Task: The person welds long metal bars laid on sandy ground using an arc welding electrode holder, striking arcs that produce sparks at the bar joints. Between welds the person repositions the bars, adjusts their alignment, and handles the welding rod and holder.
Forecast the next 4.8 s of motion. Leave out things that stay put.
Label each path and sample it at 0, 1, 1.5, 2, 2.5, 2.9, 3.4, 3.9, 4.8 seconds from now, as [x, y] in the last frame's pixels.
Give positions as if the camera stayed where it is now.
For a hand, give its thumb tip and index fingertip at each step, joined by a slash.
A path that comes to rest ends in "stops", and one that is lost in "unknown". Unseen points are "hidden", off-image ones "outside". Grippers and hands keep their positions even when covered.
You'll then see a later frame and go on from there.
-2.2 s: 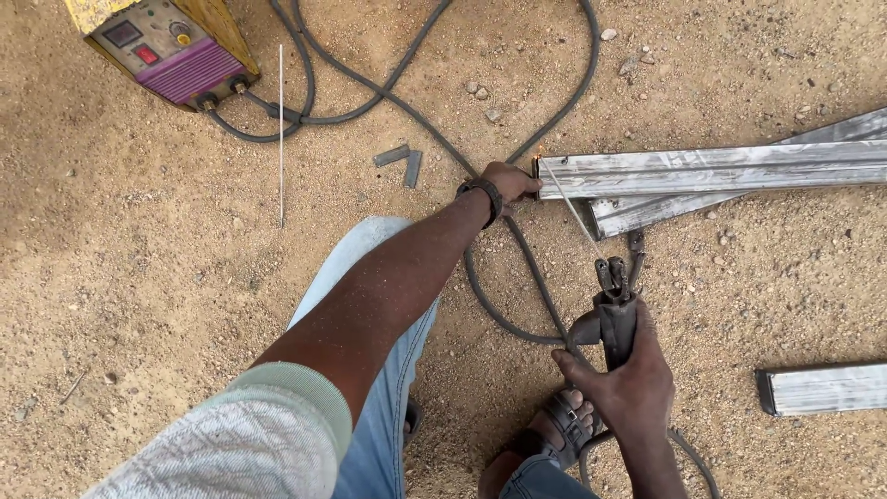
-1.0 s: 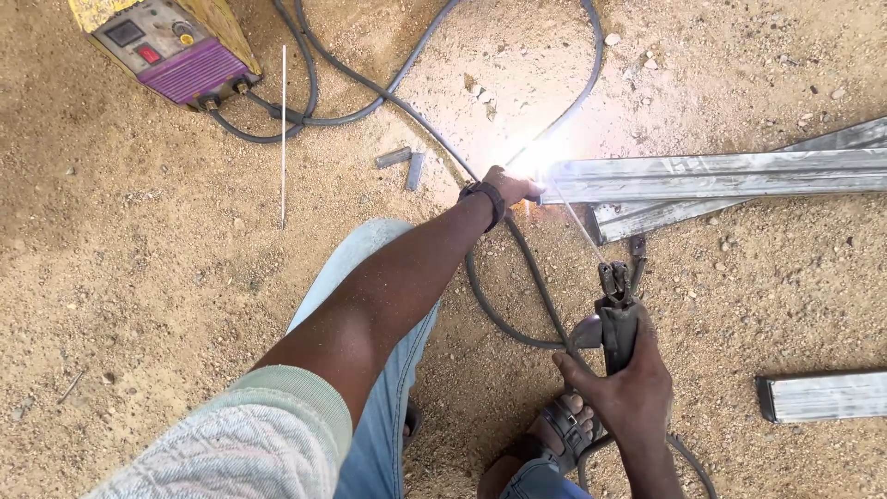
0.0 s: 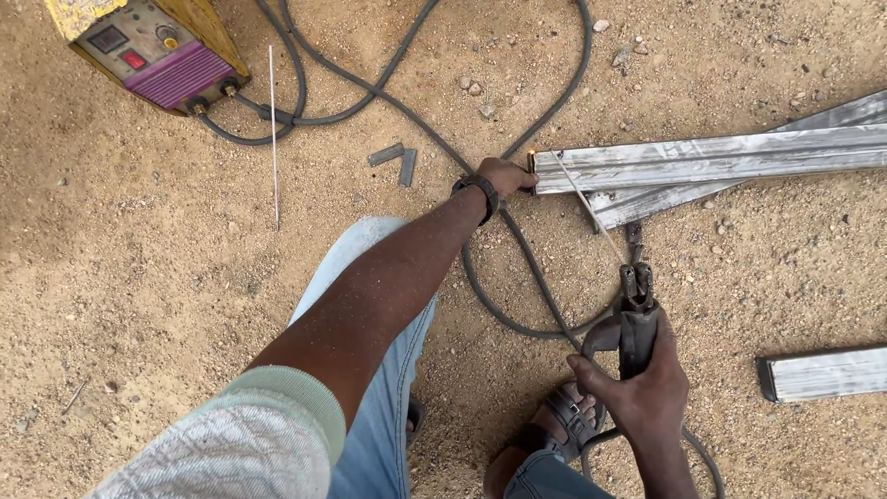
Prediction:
black electrode holder with welding rod: [636, 326] [616, 375] [618, 376] [643, 380] [602, 382] [600, 377] [601, 378] [606, 386] [644, 327]
left hand: [537, 180]/[526, 180] [534, 168]/[533, 169] [517, 143]/[522, 153] [522, 128]/[516, 144] [524, 127]/[516, 145] [522, 127]/[515, 146] [522, 129]/[514, 145] [519, 112]/[511, 153] [633, 352]/[630, 340]
right hand: [576, 362]/[647, 312] [563, 408]/[643, 353] [564, 409]/[641, 352] [582, 409]/[652, 352] [562, 417]/[628, 354] [559, 412]/[626, 345] [557, 411]/[625, 347] [562, 416]/[633, 357] [598, 374]/[672, 312]

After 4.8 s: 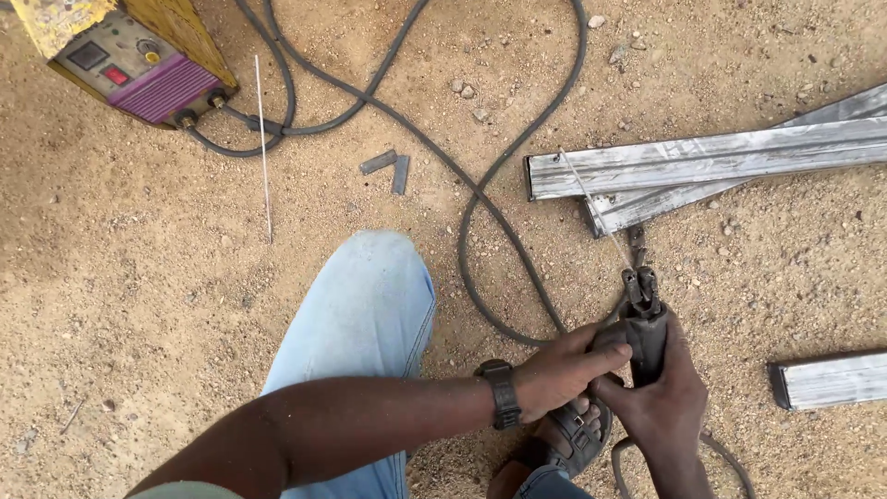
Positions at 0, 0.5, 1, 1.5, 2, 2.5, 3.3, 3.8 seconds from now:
black electrode holder with welding rod: [643, 330] [612, 329] [604, 326] [611, 325] [606, 323] [608, 323] [628, 334] [803, 423]
left hand: [632, 356]/[630, 343] [593, 339]/[602, 348] [587, 337]/[599, 347] [592, 337]/[604, 348] [588, 333]/[599, 341] [589, 335]/[600, 346] [602, 338]/[610, 350] [636, 312]/[622, 236]
right hand: [598, 378]/[671, 314] [567, 370]/[641, 312] [564, 371]/[633, 307] [569, 365]/[643, 312] [564, 366]/[636, 306] [564, 363]/[639, 307] [577, 366]/[638, 312] [716, 408]/[788, 404]

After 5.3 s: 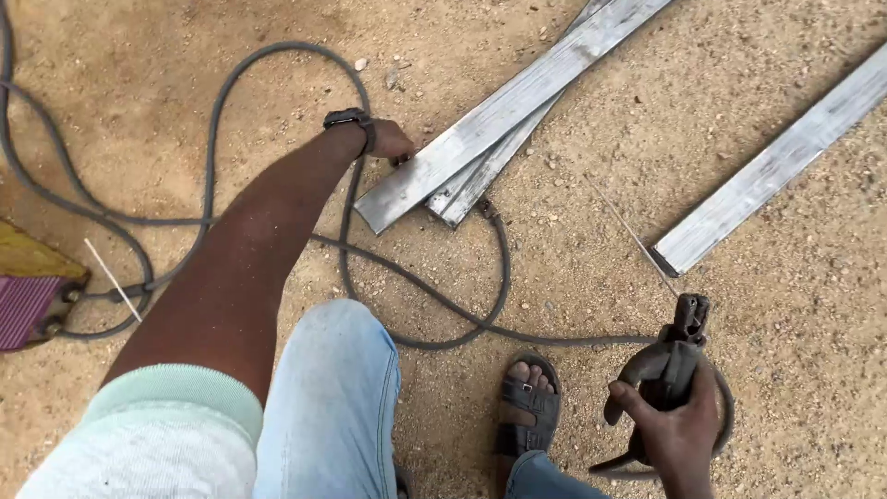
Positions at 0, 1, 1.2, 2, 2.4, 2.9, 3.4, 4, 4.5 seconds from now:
black electrode holder with welding rod: [675, 367] [456, 335] [462, 337] [481, 367] [481, 366] [480, 364] [484, 362] [480, 362] [483, 368]
long silver metal bar: [518, 101] [417, 164] stops
left hand: [412, 152]/[400, 162] [469, 361]/[478, 351] [475, 366]/[482, 354] [486, 392]/[502, 386] [488, 394]/[503, 392] [484, 389]/[498, 386] [488, 390]/[502, 389] [487, 386]/[500, 383] [488, 396]/[501, 392]
right hand: [612, 390]/[668, 358] [460, 392]/[470, 303] [467, 398]/[477, 305] [470, 422]/[490, 329] [469, 429]/[491, 330] [469, 423]/[490, 331] [473, 421]/[496, 328] [470, 421]/[489, 327] [470, 429]/[489, 332]

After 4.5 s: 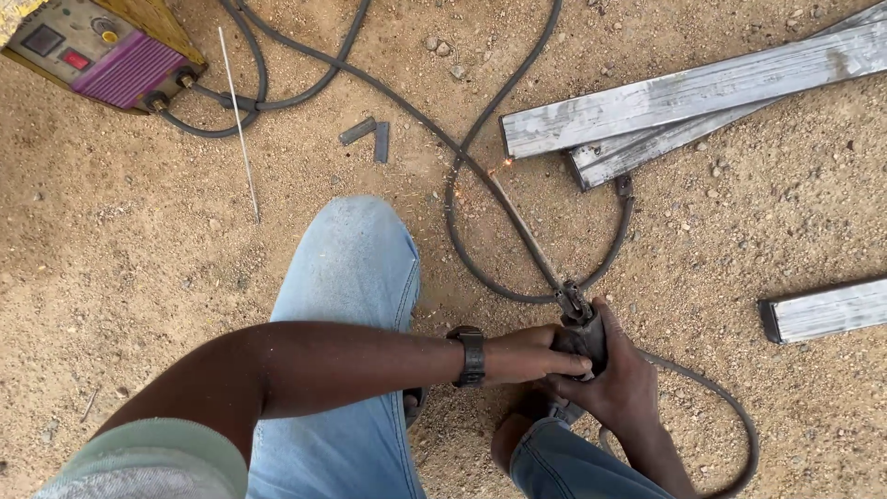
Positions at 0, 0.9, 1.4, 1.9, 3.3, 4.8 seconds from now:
black electrode holder with welding rod: [583, 333] [581, 333] [751, 397] [777, 443] [582, 299] [578, 306]
long silver metal bar: [694, 91] [694, 91] [877, 50] [789, 27] [703, 93] [703, 93]
left hand: [583, 361]/[588, 361] [588, 363]/[594, 360] [631, 146]/[616, 95] [610, 80]/[611, 63] [568, 316]/[581, 314] [561, 316]/[568, 327]
right hand: [547, 382]/[605, 301] [546, 381]/[606, 300] [671, 404]/[744, 378] [699, 437]/[757, 419] [552, 350]/[607, 270] [544, 352]/[603, 277]

